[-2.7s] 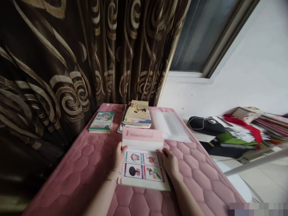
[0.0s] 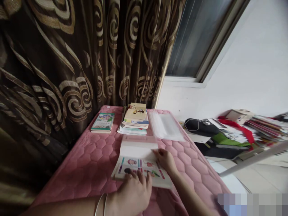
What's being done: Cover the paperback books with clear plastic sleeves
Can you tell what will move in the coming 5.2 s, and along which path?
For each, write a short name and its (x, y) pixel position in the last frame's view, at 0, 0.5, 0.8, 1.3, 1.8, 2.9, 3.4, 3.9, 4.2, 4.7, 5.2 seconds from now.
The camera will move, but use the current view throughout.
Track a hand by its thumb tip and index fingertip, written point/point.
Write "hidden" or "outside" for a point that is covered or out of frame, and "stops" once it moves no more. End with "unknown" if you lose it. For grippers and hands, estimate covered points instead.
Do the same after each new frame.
pink illustrated paperback book: (141, 160) (141, 175) (140, 174) stops
left hand: (144, 187)/(149, 173) (143, 176)/(144, 160) (140, 168)/(137, 151) (140, 163)/(137, 150) (136, 151)/(136, 143) (130, 147)/(126, 139) (126, 160)/(124, 152) (126, 160)/(123, 154) (126, 160)/(123, 155) (126, 159)/(124, 153) (164, 172)/(156, 158)
right hand: (154, 150)/(157, 157) (154, 157)/(155, 163) (154, 158)/(154, 160) (154, 159)/(151, 154) (150, 155)/(148, 155) (144, 149)/(151, 144) (135, 147)/(142, 143) (123, 142)/(127, 141) (124, 139)/(126, 140) (147, 160)/(144, 157) (157, 155)/(157, 156)

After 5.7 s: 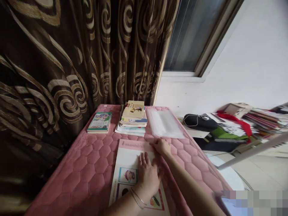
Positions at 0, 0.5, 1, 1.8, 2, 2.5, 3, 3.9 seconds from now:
pink illustrated paperback book: (138, 173) (139, 174) (137, 173) (139, 175) (138, 173) (138, 170) (145, 163) (141, 163)
left hand: (162, 171)/(155, 159) (148, 159)/(142, 146) (136, 153)/(133, 142) (141, 182)/(141, 171) (152, 208)/(153, 198) outside/(151, 206) (119, 163)/(123, 166) (121, 159)/(123, 155)
right hand: (152, 143)/(155, 145) (152, 141)/(155, 144) (137, 149)/(136, 142) (144, 144)/(143, 142) (142, 142)/(141, 141) (147, 143)/(152, 145) unknown

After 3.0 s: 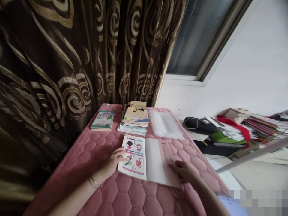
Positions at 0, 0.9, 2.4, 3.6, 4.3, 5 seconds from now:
pink illustrated paperback book: (147, 160) (143, 160) (140, 158) (139, 157) (139, 157) (136, 152)
left hand: (122, 158)/(126, 161) (124, 155)/(126, 151) (127, 156)/(131, 150) (134, 167)/(138, 155) (128, 160)/(126, 153) (148, 159)/(148, 153)

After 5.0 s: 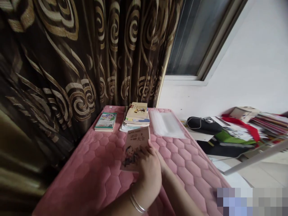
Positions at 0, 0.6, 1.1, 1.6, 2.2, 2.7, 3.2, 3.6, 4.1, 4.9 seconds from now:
pink illustrated paperback book: (136, 150) (141, 158) (142, 158) (141, 158) (140, 159) (140, 157) (139, 158) (140, 158) (140, 157) (142, 152)
left hand: (147, 156)/(148, 151) (124, 153)/(126, 149) (143, 149)/(144, 143) (141, 147)/(140, 139) (130, 150)/(132, 141) (135, 166)/(138, 155) (129, 163)/(129, 153) (128, 159)/(128, 154) (127, 154)/(129, 149) (129, 150)/(130, 147)
right hand: (141, 147)/(136, 144) (152, 153)/(151, 157) (152, 154)/(152, 156) (146, 150)/(145, 148) (140, 146)/(141, 139) (139, 166)/(138, 155) (147, 167)/(147, 156) (148, 166)/(146, 155) (150, 158)/(149, 150) (150, 152)/(151, 147)

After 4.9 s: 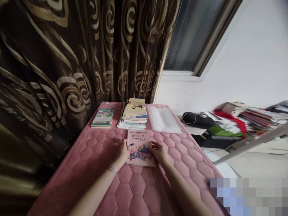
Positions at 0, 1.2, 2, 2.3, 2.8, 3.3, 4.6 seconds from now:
left hand: (127, 146)/(128, 143) (134, 165)/(137, 161) (127, 164)/(131, 164) (127, 164)/(130, 165) (138, 166)/(140, 166) (127, 164)/(130, 165) (120, 147)/(124, 149)
right hand: (148, 147)/(149, 142) (140, 167)/(140, 162) (154, 167)/(149, 163) (154, 167)/(149, 163) (142, 163)/(139, 162) (154, 166)/(150, 161) (157, 144)/(156, 145)

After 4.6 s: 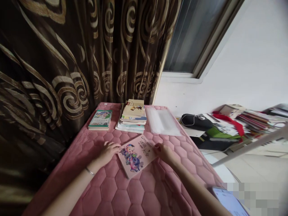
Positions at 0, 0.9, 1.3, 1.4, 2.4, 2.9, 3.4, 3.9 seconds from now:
pink illustrated paperback book: (137, 155) (139, 147) (138, 146) stops
left hand: (118, 150)/(122, 152) (123, 154)/(123, 147) (124, 156)/(125, 148) (124, 155)/(125, 148) (130, 155)/(131, 156) (120, 153)/(123, 154) (120, 154)/(123, 153) (134, 155)/(132, 149)
right hand: (156, 147)/(155, 148) (157, 149)/(155, 149) (157, 148)/(154, 148) (157, 148)/(154, 148) (145, 157)/(144, 157) (158, 158)/(154, 156) (157, 158)/(155, 154) (141, 156)/(142, 149)

